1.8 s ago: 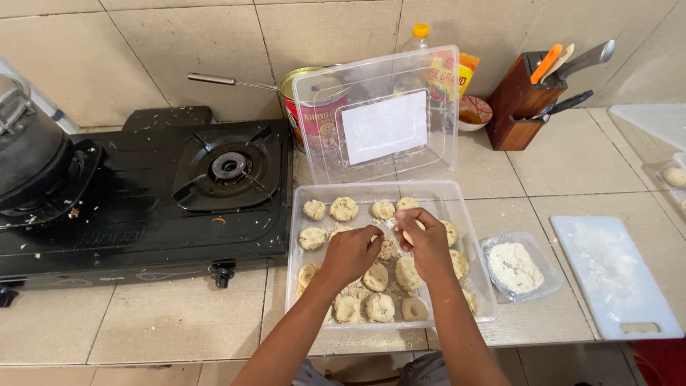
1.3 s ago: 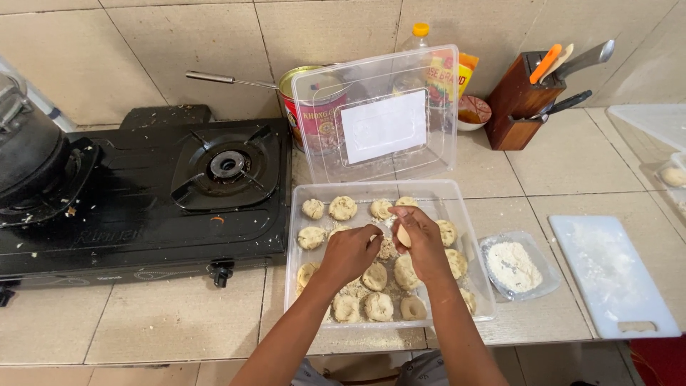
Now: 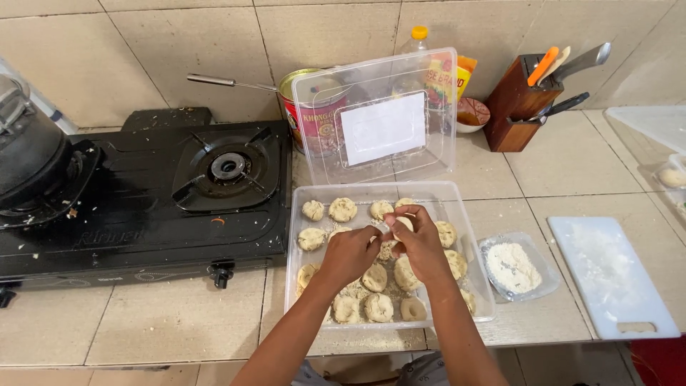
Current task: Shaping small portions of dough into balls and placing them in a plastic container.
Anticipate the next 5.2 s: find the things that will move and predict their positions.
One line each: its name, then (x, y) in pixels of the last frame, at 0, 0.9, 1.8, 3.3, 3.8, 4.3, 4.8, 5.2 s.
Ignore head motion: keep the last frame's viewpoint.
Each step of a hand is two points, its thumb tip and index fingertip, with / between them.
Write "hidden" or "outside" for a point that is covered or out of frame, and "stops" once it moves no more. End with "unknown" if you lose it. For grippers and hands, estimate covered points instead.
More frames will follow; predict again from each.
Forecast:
small pale dough ball: (403, 226) (416, 223) (382, 230) (385, 233) (386, 231) (385, 227) (387, 231) (390, 231)
left hand: (377, 242)/(378, 237) (380, 241)/(380, 238) (391, 242)/(386, 217) (385, 241)/(387, 228) (384, 240)/(386, 224) (386, 239)/(382, 217) (384, 238)/(381, 227) (387, 242)/(385, 228)
right hand: (389, 218)/(397, 212) (407, 213)/(403, 214) (392, 221)/(378, 217) (381, 231)/(374, 220) (384, 232)/(380, 217) (390, 228)/(382, 212) (387, 235)/(379, 220) (389, 234)/(380, 218)

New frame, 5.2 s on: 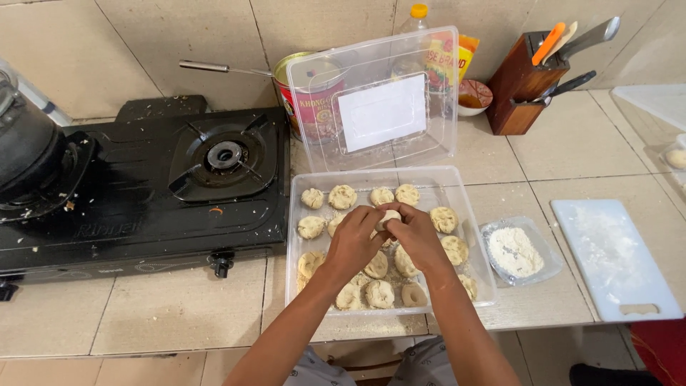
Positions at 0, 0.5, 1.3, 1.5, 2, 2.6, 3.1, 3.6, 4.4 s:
left hand: (387, 230)/(384, 216) (386, 224)/(384, 208) (384, 223)/(381, 195) (382, 225)/(385, 201) (385, 222)/(388, 201) (380, 221)/(384, 204) (384, 222)/(380, 197) (386, 224)/(375, 189) (383, 226)/(378, 192)

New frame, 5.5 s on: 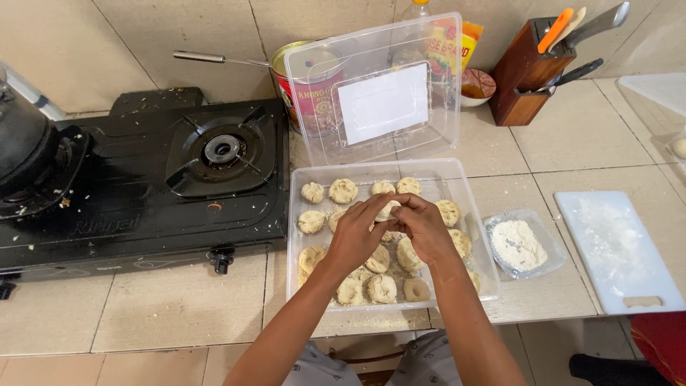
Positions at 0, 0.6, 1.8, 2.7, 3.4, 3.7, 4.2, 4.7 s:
small pale dough ball: (388, 211) (386, 205) (388, 212) (380, 211) (383, 214) (387, 215) (398, 209) (419, 220)
left hand: (388, 222)/(393, 195) (392, 219)/(384, 190) (386, 218)/(390, 198) (395, 222)/(379, 186) (394, 224)/(383, 198) (389, 224)/(387, 204) (402, 227)/(390, 197) (408, 236)/(394, 203)
right hand: (394, 209)/(389, 199) (394, 203)/(391, 193) (391, 210)/(393, 200) (389, 212)/(391, 197) (386, 208)/(381, 209) (386, 211)/(381, 212) (387, 207)/(384, 203) (409, 194)/(412, 212)

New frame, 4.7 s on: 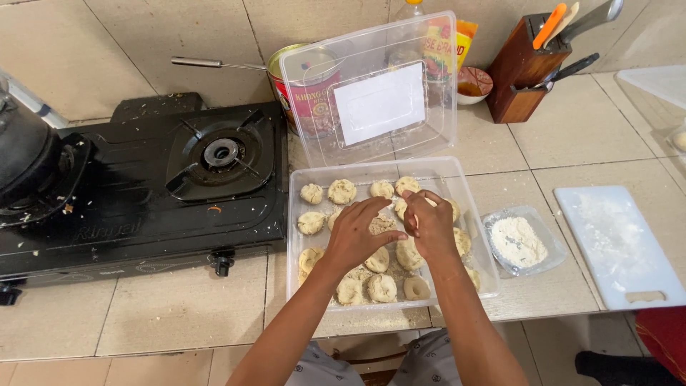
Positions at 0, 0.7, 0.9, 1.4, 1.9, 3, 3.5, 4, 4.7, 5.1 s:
small pale dough ball: (416, 219) (413, 207) (416, 204) (422, 221) (381, 225) (364, 226) (381, 231) (380, 244) (388, 248) (382, 247)
left hand: (404, 235)/(390, 203) (372, 202)/(370, 193) (373, 203)/(371, 195) (376, 205)/(373, 197) (372, 192)/(392, 213) (349, 191)/(364, 200) (384, 224)/(385, 236) (401, 252)/(400, 256) (396, 239)/(400, 244) (409, 240)/(402, 242)
right hand: (405, 194)/(409, 211) (419, 180)/(406, 181) (423, 179)/(411, 184) (424, 178)/(411, 203) (371, 243)/(375, 186) (364, 249)/(373, 213) (367, 248)/(379, 212) (361, 258)/(368, 230) (366, 259)/(364, 224) (365, 258)/(360, 223)

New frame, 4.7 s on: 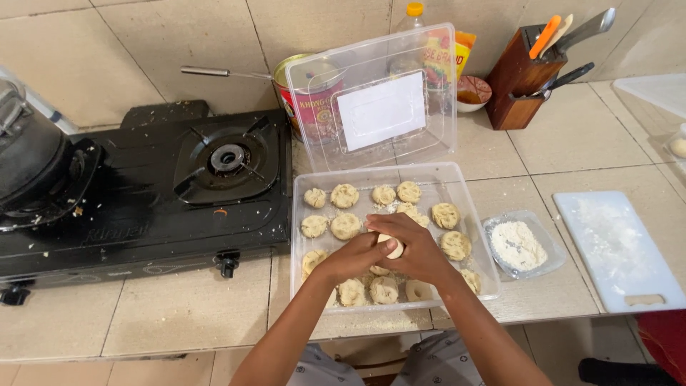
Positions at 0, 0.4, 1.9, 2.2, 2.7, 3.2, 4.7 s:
small pale dough ball: (390, 247) (384, 246) (377, 229) (367, 225) (364, 230) (359, 225) hidden
left hand: (397, 238)/(402, 244) (410, 238)/(404, 241) (393, 220)/(391, 222) (381, 222)/(380, 210) (378, 208)/(377, 208) (362, 199)/(364, 212) (367, 194)/(369, 174)
right hand: (368, 258)/(367, 224) (367, 257)/(363, 223) (370, 245)/(381, 204) (371, 243)/(379, 205) (386, 228)/(389, 203) (389, 225)/(389, 208) (392, 217)/(381, 195)

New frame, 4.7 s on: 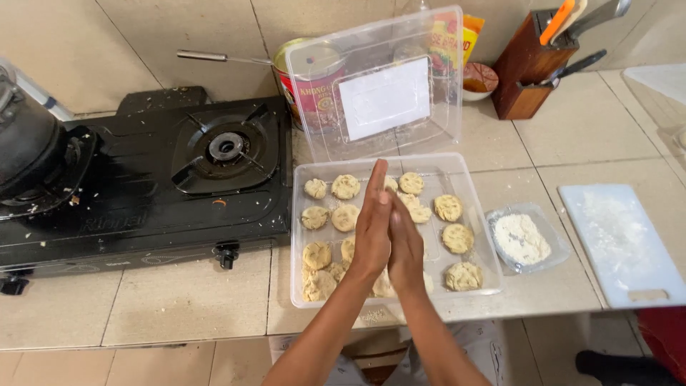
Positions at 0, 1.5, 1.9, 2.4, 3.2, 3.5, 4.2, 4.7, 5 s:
small pale dough ball: hidden (381, 235) (386, 234) (387, 233) (373, 240) (367, 243) (379, 248) (373, 247) (369, 247)
left hand: (373, 189)/(375, 168) (338, 204)/(363, 183) (362, 212)/(383, 193) (358, 209)/(383, 190) (354, 198)/(388, 184) (327, 191)/(349, 173) (351, 200)/(372, 183) (350, 185)/(374, 183) (324, 197)/(349, 173)
right hand: (398, 213)/(387, 189) (385, 229)/(372, 194) (387, 206)/(392, 168) (393, 206)/(397, 167) (367, 254)/(369, 199) (367, 245)/(359, 201) (372, 255)/(376, 199) (362, 275)/(367, 212) (369, 248)/(361, 202)

